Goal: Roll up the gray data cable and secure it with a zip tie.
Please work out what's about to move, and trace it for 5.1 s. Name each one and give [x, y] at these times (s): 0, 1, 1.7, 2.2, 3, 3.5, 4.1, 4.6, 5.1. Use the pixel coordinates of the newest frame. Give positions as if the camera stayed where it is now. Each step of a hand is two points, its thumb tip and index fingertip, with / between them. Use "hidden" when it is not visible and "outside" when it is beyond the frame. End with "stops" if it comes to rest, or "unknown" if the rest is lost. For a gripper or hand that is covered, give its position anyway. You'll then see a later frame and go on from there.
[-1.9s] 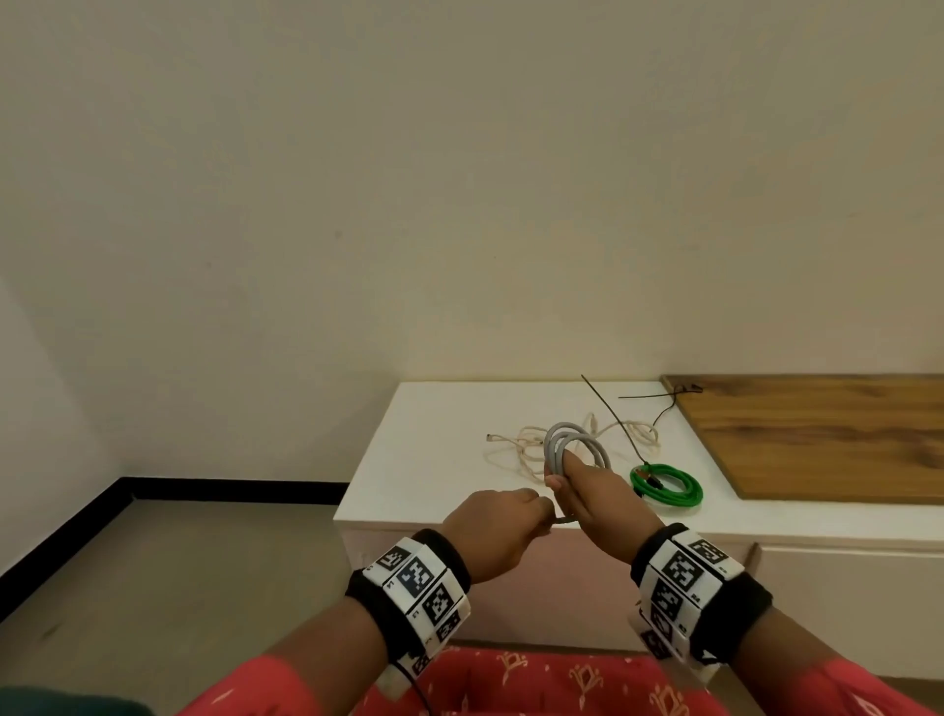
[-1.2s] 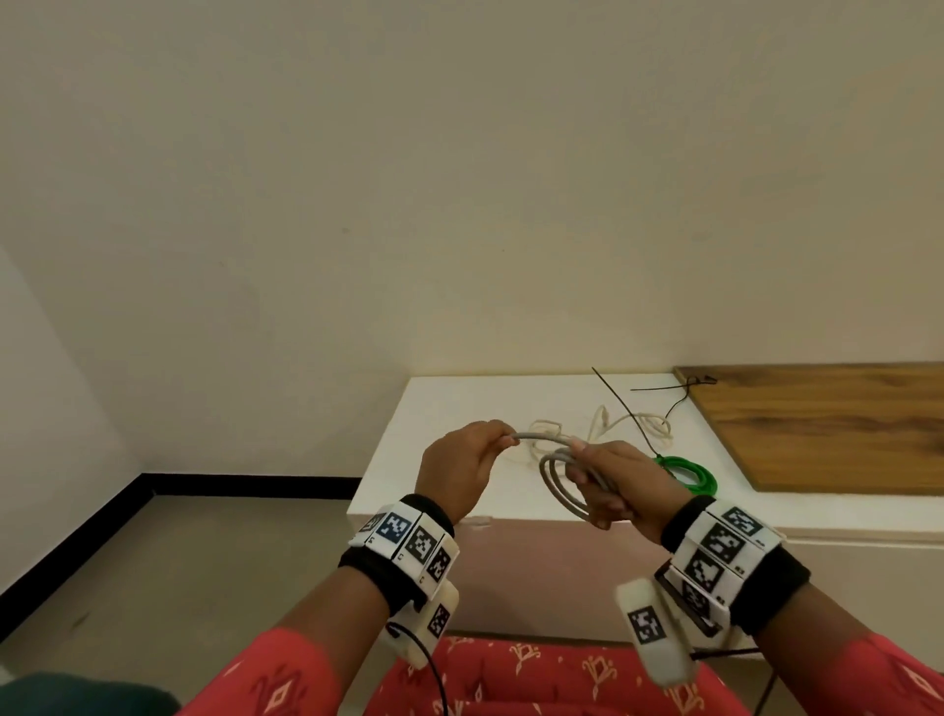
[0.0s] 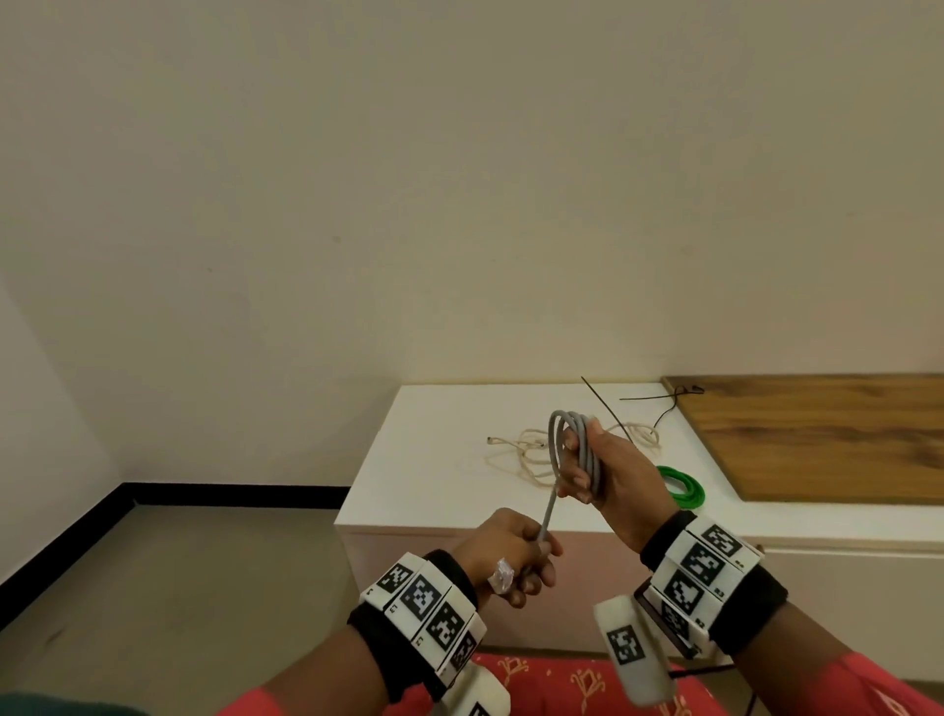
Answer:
gray data cable: [572, 450] [556, 488] [575, 445] [584, 432] [541, 508] [546, 520] [545, 508] [563, 494] [557, 470]
left hand: [546, 545]/[561, 553] [492, 496]/[502, 478] [441, 500]/[493, 458] [562, 552]/[553, 549] [548, 462]/[524, 448] [537, 462]/[548, 437] [529, 457]/[533, 466] [544, 440]/[558, 468] [528, 429]/[548, 453]
right hand: [588, 413]/[567, 450] [544, 458]/[543, 499] [603, 398]/[612, 432] [614, 389]/[599, 423] [552, 439]/[527, 508] [558, 453]/[553, 499] [555, 455]/[538, 469] [557, 443]/[550, 455] [577, 431]/[559, 442]

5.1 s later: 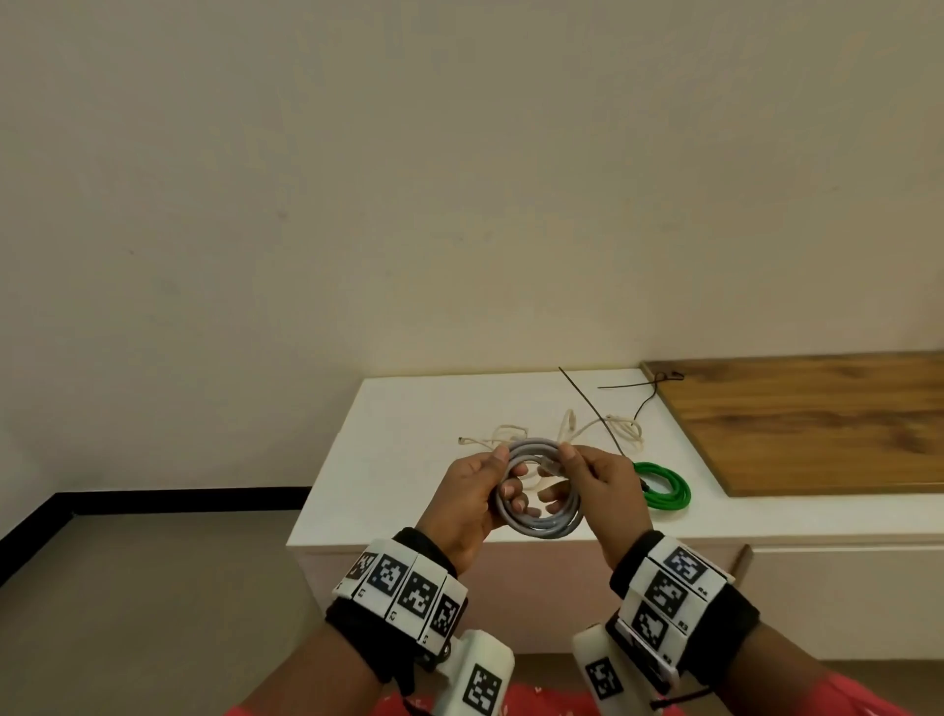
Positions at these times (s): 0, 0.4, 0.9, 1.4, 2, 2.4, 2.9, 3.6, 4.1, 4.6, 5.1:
gray data cable: [538, 489] [526, 475] [513, 465] [505, 405] [510, 403] [513, 419] [513, 466] [439, 491] [420, 509] [410, 507] [388, 500]
black zip tie: [630, 385] [630, 385] [630, 385] [630, 385] [641, 376] [625, 352] [588, 410] [506, 541] [457, 570] [433, 579] [416, 540]
black zip tie with bent end: [646, 400] [646, 400] [646, 400] [646, 400] [646, 400] [630, 381] [616, 395] [588, 422] stops
left hand: [504, 442]/[527, 470] [482, 433]/[510, 460] [473, 426]/[498, 452] [483, 378]/[498, 394] [490, 380]/[503, 394] [491, 390]/[505, 408] [490, 430]/[506, 453] [417, 451]/[431, 479] [402, 475]/[414, 502] [392, 478]/[393, 471] [371, 461]/[370, 480]
right hand: [560, 441]/[539, 455] [569, 434]/[530, 438] [604, 417]/[579, 440] [672, 376]/[670, 381] [676, 382]/[673, 377] [667, 379]/[674, 374] [625, 420]/[621, 409] [490, 499]/[490, 507] [440, 525]/[438, 541] [403, 511]/[391, 519] [409, 554]/[379, 544]

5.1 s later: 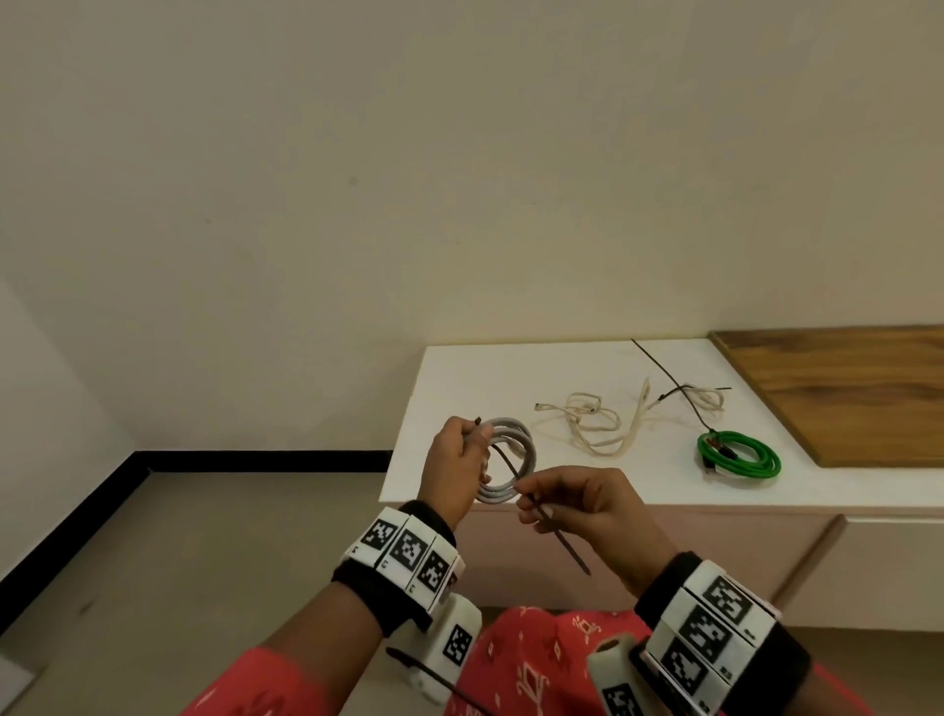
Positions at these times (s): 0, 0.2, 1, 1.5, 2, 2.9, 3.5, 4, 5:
gray data cable: [503, 459] [497, 463] [531, 492] [531, 495] [535, 508] [569, 517] [583, 526] [612, 519] [665, 508]
black zip tie: [531, 497] [513, 479] [553, 502] [554, 505] [556, 503] [579, 418] [601, 392] [488, 444] [649, 396]
left hand: [483, 422]/[486, 440] [479, 424]/[482, 442] [526, 442]/[525, 460] [531, 442]/[526, 458] [543, 446]/[533, 465] [567, 468]/[565, 479] [571, 460]/[570, 495] [529, 451]/[547, 446] [639, 446]/[658, 460]
right hand: [538, 509]/[516, 497] [531, 517]/[517, 514] [538, 460]/[544, 477] [541, 459]/[548, 477] [546, 453]/[549, 468] [596, 407]/[585, 412] [575, 416]/[591, 434] [521, 473]/[521, 469] [642, 431]/[635, 439]

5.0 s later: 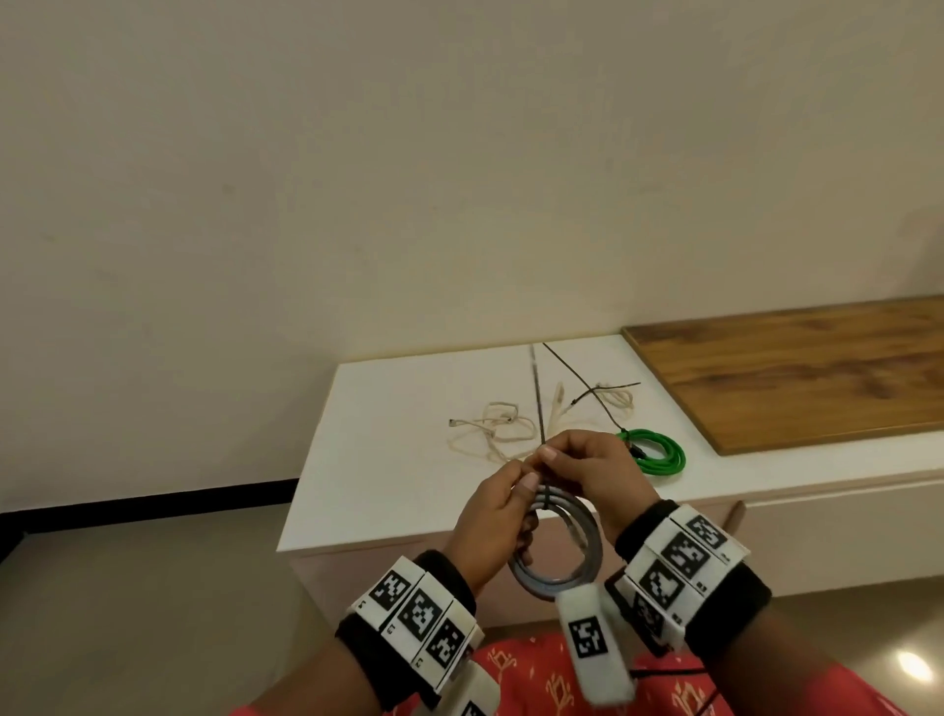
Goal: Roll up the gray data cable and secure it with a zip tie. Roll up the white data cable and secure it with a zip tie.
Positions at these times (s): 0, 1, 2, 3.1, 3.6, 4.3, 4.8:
gray data cable: [556, 542] [536, 576] [668, 423] [648, 403] [648, 417] stops
white data cable: [524, 424] [524, 424] [524, 424] [453, 367] [431, 422] [376, 417] [440, 411]
black zip tie: [538, 418] [525, 427] [649, 368] [622, 363] [619, 380] stops
left hand: [534, 470]/[553, 485] [537, 526]/[541, 540] [580, 451]/[576, 430] [431, 395]/[454, 371] [399, 437]/[449, 418] [328, 458]/[371, 397] [251, 467]/[293, 449]
right hand: [539, 452]/[531, 463] [531, 476]/[527, 489] [682, 418]/[682, 407] [636, 384]/[636, 381] [513, 363]/[502, 321] [534, 324]/[533, 354] [688, 326]/[683, 328]

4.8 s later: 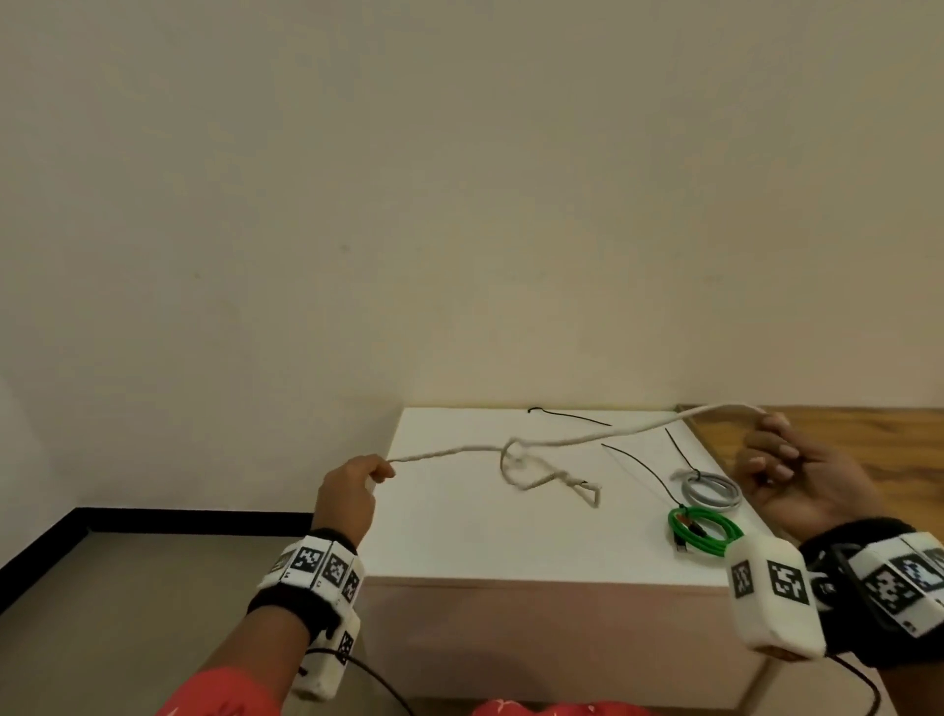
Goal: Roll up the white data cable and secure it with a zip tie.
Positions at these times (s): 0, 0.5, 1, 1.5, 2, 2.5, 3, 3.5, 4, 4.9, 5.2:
white data cable: [538, 455] [537, 474] [588, 561] [550, 477] [598, 532] [581, 555] [571, 563] [584, 531] [585, 541] [599, 564] [585, 571]
left hand: [347, 487]/[383, 477] [323, 508]/[348, 512] [588, 505]/[599, 491] [534, 470]/[548, 499] [587, 541]/[599, 553] [600, 565]/[595, 563] [580, 582]/[559, 576] [527, 532]/[551, 515] [548, 530]/[557, 518] [599, 580]/[595, 603] [567, 539]/[567, 550]
right hand: [765, 407]/[760, 408] [874, 477]/[815, 457] [634, 462]/[591, 460] [652, 409]/[659, 411] [640, 457]/[602, 448] [585, 532]/[587, 545] [591, 548]/[615, 594] [640, 527]/[659, 571] [653, 544]/[674, 582] [594, 487]/[580, 494] [611, 519]/[591, 509]

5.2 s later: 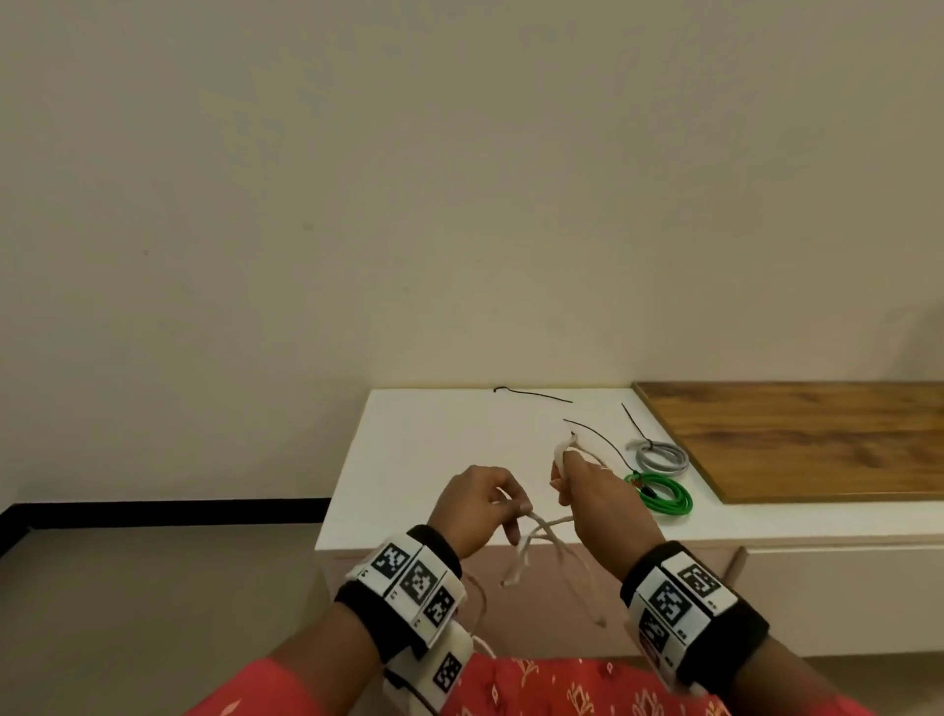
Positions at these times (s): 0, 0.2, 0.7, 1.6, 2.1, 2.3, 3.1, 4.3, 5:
white data cable: [546, 524] [541, 517] [474, 504] [537, 515] [545, 508] [530, 500] [548, 501] [647, 485] [544, 507]
left hand: [530, 499]/[529, 509] [506, 473]/[513, 488] [347, 456]/[350, 477] [494, 493]/[494, 496] [544, 504]/[532, 513] [518, 465]/[521, 474] [468, 485]/[482, 492] [548, 540]/[539, 536] [485, 474]/[465, 507]
right hand: [570, 480]/[551, 472] [557, 500]/[554, 482] [584, 530]/[631, 555] [574, 497]/[608, 527] [561, 520]/[588, 535] [586, 555]/[605, 554] [613, 521]/[654, 548] [654, 489]/[649, 491] [597, 519]/[638, 539]

